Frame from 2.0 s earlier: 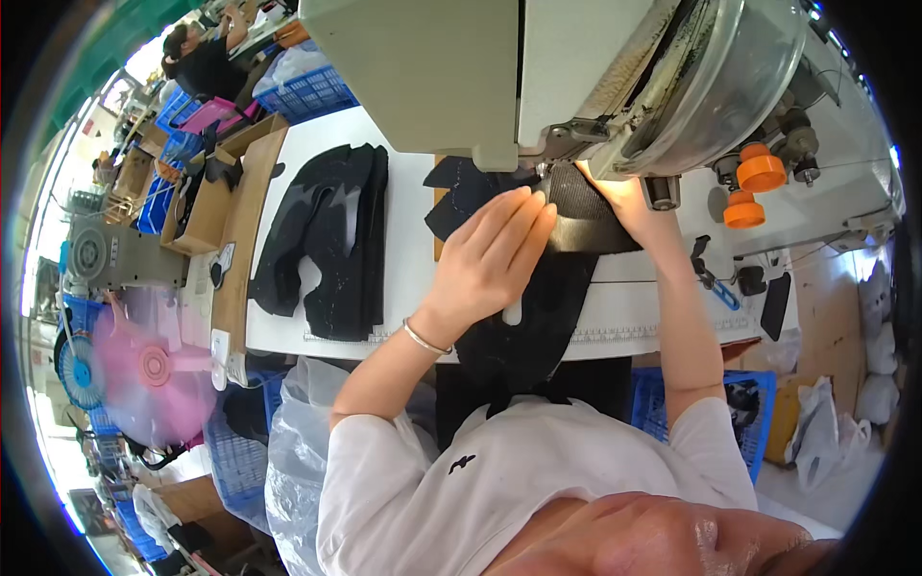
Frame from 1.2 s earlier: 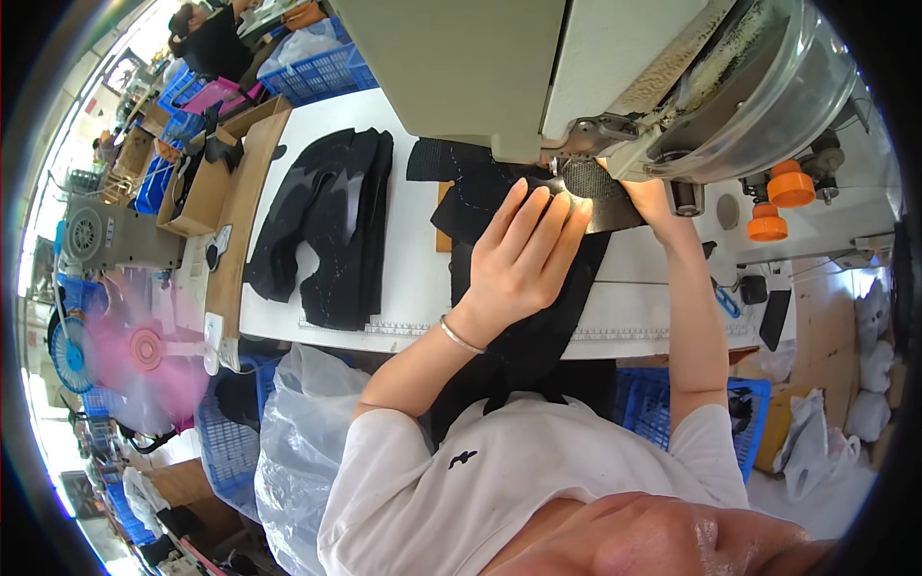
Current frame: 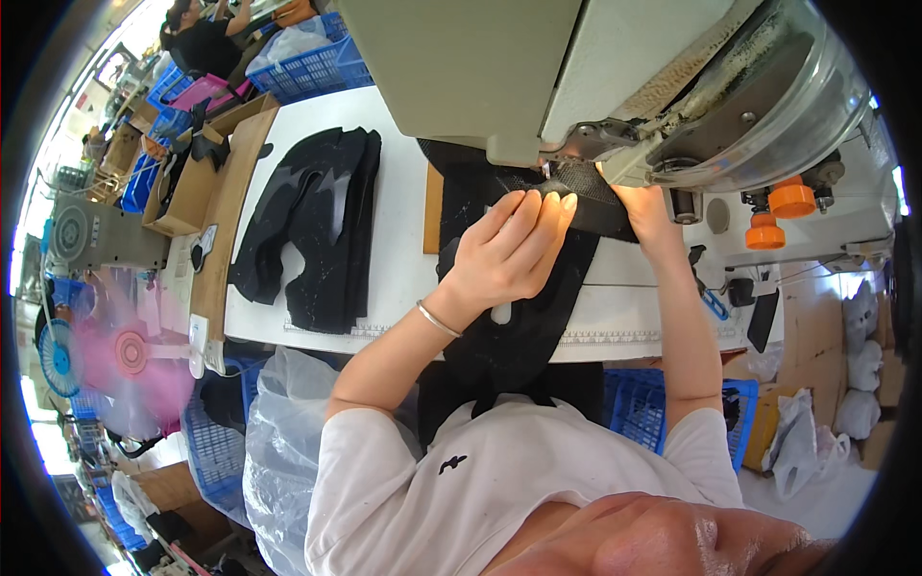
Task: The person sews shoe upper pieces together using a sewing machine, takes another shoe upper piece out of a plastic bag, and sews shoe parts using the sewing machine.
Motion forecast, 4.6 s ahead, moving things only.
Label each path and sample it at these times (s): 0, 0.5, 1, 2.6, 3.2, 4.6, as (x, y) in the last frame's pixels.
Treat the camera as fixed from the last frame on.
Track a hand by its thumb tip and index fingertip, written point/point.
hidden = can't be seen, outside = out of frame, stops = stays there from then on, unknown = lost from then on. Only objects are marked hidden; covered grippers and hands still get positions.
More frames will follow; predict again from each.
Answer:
black shoe upper piece: (583, 192) (589, 209) (586, 213) (561, 220) (268, 217) (302, 220)
black shoe upper piece: (519, 317) (519, 317) (519, 317) (519, 317) (519, 317) (598, 282)
left hand: (540, 226)/(571, 208) (538, 226)/(565, 219) (535, 226)/(553, 218) (495, 128)/(499, 129) (225, 176)/(233, 161) (521, 233)/(537, 215)
right hand: (600, 183)/(614, 174) (597, 216)/(594, 199) (567, 270)/(574, 242) (574, 206)/(565, 192) (551, 298)/(541, 294) (582, 213)/(585, 191)

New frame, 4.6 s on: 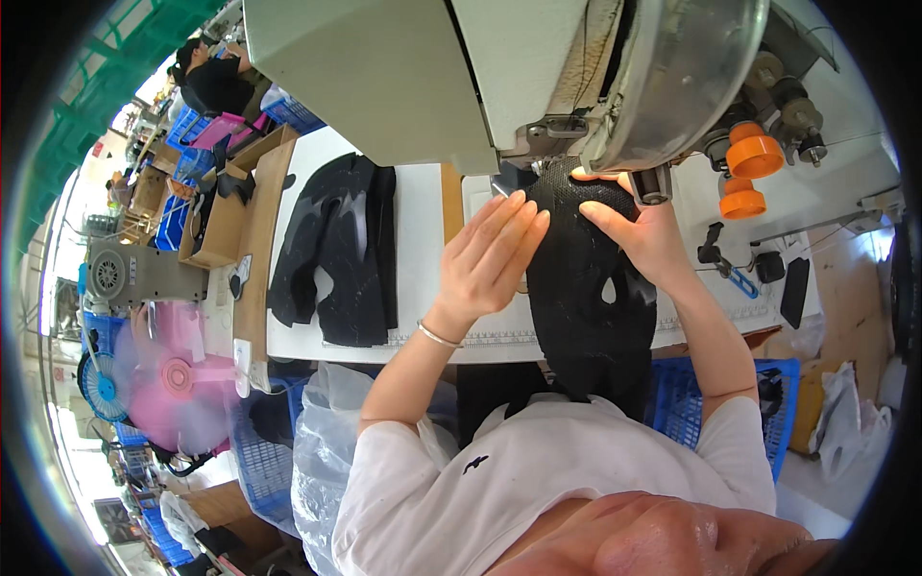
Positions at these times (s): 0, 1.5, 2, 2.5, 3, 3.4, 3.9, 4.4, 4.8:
black shoe upper piece: (588, 274) (583, 256) (593, 244) (600, 224) (589, 222) (575, 217) (560, 226) (557, 230) (570, 213)
left hand: (528, 234)/(540, 215) (530, 236)/(539, 221) (537, 238)/(543, 213) (596, 267)/(580, 209) (575, 248)/(568, 206) (541, 233)/(551, 203) (511, 204)/(524, 183) (522, 209)/(521, 179) (531, 240)/(550, 216)
right hand: (583, 207)/(586, 184) (591, 185)/(612, 191) (607, 189)/(618, 163) (609, 174)/(613, 158) (611, 179)/(616, 163) (608, 181)/(617, 175) (592, 209)/(586, 190) (587, 207)/(592, 177) (593, 167)/(596, 155)

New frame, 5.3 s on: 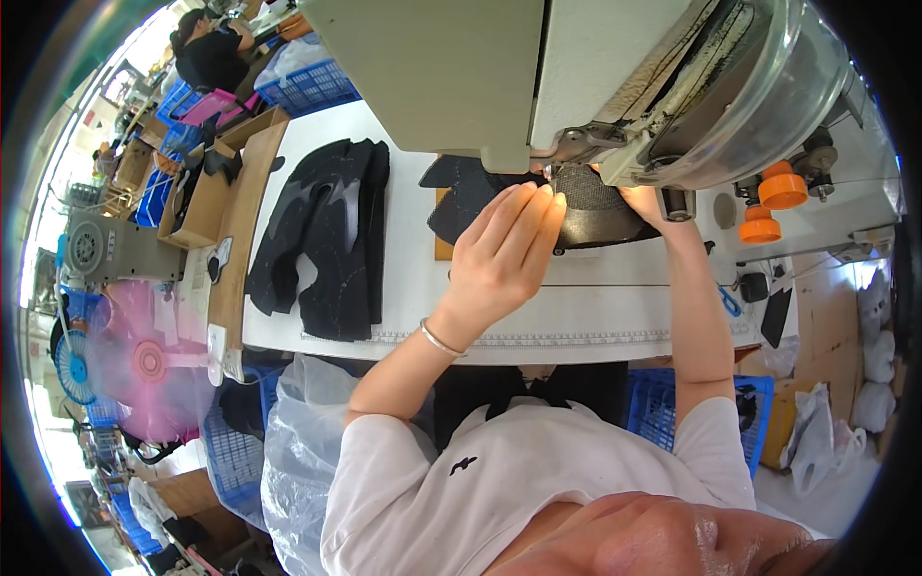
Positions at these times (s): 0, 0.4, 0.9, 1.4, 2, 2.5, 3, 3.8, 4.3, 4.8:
black shoe upper piece: (576, 206) (568, 198) (581, 192) (589, 194) (592, 227) (582, 231) (572, 228) (539, 234) (287, 176) (330, 228)
left hand: (535, 224)/(555, 200) (556, 239)/(570, 216) (558, 229)/(572, 208) (550, 232)/(580, 210) (541, 234)/(566, 214) (530, 242)/(546, 226) (519, 217)/(539, 201) (493, 142)/(493, 131) (207, 161)/(214, 136) (328, 193)/(295, 169)
right hand: (597, 172)/(603, 166) (606, 178)/(607, 165) (608, 176)/(610, 166) (615, 184)/(623, 173) (598, 227)/(594, 209) (573, 273)/(575, 255) (567, 250)/(563, 238) (564, 209)/(557, 197) (590, 276)/(584, 264) (576, 300)/(568, 291)

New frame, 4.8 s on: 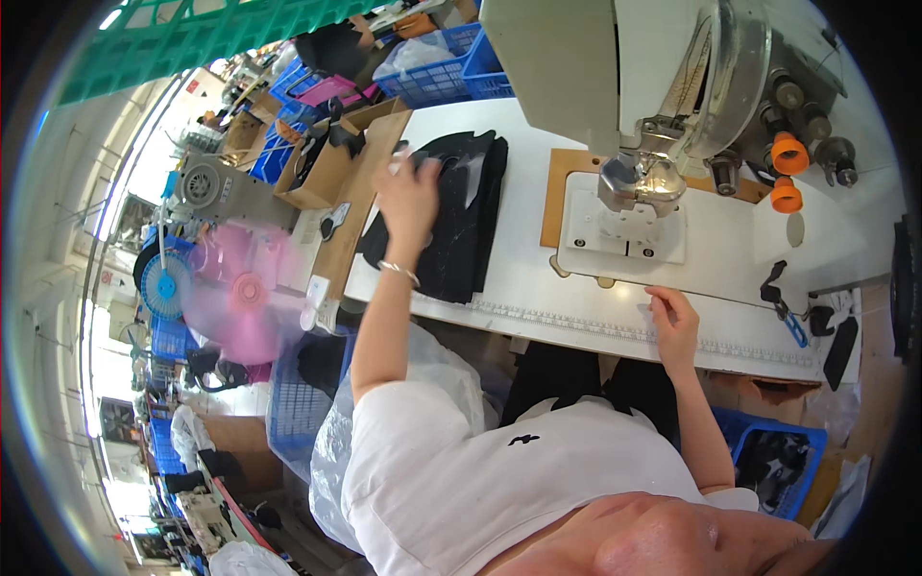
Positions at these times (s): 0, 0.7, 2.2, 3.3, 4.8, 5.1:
black shoe upper piece: (439, 209) (422, 276) stops
translucent white plastic bag: (418, 382) (405, 460) (396, 467) (404, 462) (407, 447) (411, 447)
stack of black shoe uppers: hidden hidden (390, 457) (434, 434) (416, 470) (423, 475)
left hand: (442, 176)/(413, 152) (414, 463)/(398, 442) (348, 514)/(315, 497) (416, 528)/(401, 503) (370, 520)/(366, 513) (389, 505)/(390, 506)
right hand: (655, 302)/(649, 293) (632, 313)/(625, 308) (410, 487)/(398, 456) (451, 423)/(454, 398) (419, 465)/(414, 430) (418, 460)/(411, 417)

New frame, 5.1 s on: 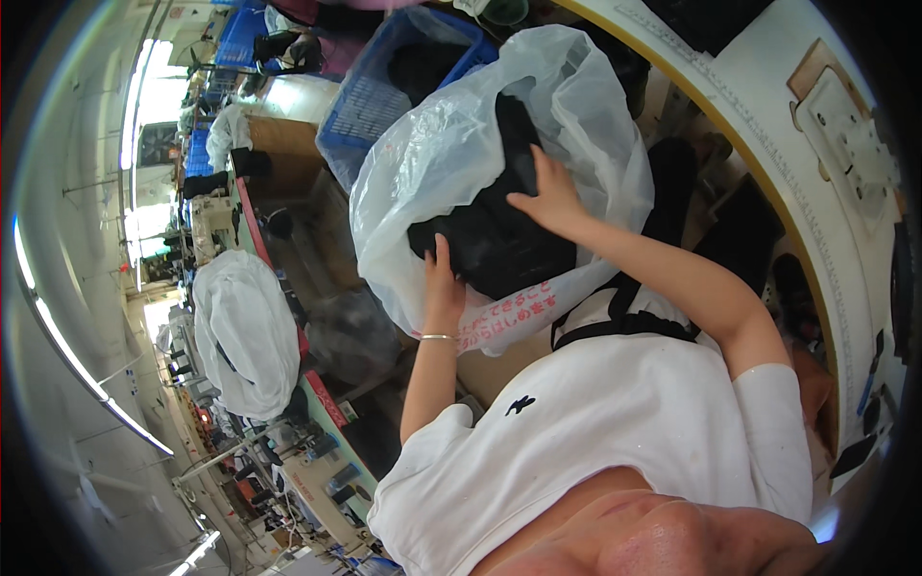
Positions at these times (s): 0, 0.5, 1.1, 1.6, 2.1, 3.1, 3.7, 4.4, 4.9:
translucent white plastic bag: (490, 187) (486, 183) (488, 181) (486, 183) (486, 190) (500, 179) (492, 186) (500, 181) (421, 198)
stack of black shoe uppers: (497, 223) (499, 241) (500, 249) (478, 245) (486, 237) (502, 257) (500, 247) (482, 234) (562, 221)
left hand: (436, 241)/(430, 244) (437, 248)/(432, 246) (432, 256)/(430, 248) (417, 280)/(427, 261) (419, 276)/(429, 262) (414, 262)/(429, 251) (421, 256)/(434, 246) (399, 280)/(421, 259) (482, 201)/(497, 175)
right hand: (506, 200)/(526, 148) (487, 221)/(504, 159) (501, 208)/(498, 168) (438, 300)/(405, 274) (469, 231)/(473, 203) (460, 239)/(456, 189) (507, 212)/(521, 184) (442, 239)/(435, 175) (601, 239)/(660, 115)

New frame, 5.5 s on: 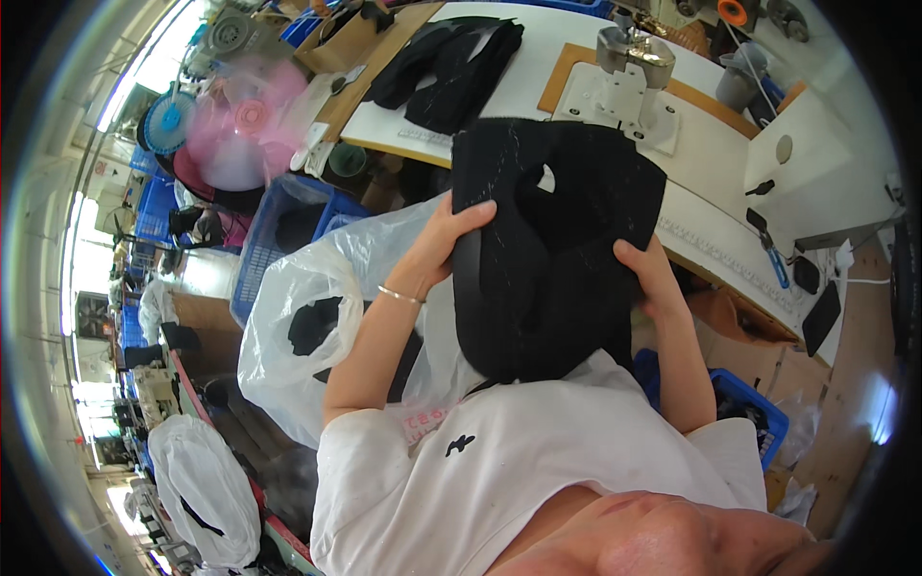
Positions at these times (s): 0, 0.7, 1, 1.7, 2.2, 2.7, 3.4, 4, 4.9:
stack of black shoe uppers: (550, 245) (614, 201) (608, 168) (619, 162) (616, 155) (586, 143) stops
left hand: (489, 203)/(488, 184) (560, 111)/(557, 112) (567, 86)/(534, 78) (602, 151)/(561, 108) (584, 142)/(558, 108) (618, 98)/(594, 52) (613, 85)/(626, 72) (614, 81)/(626, 71) (607, 106)/(621, 96)
right hand: (612, 240)/(614, 211) (691, 178)/(697, 175) (704, 156)/(715, 161) (669, 188)/(699, 173) (658, 201)/(699, 182) (667, 103)/(676, 84) (664, 82)/(674, 87) (664, 84)/(673, 89) (671, 90)/(684, 98)

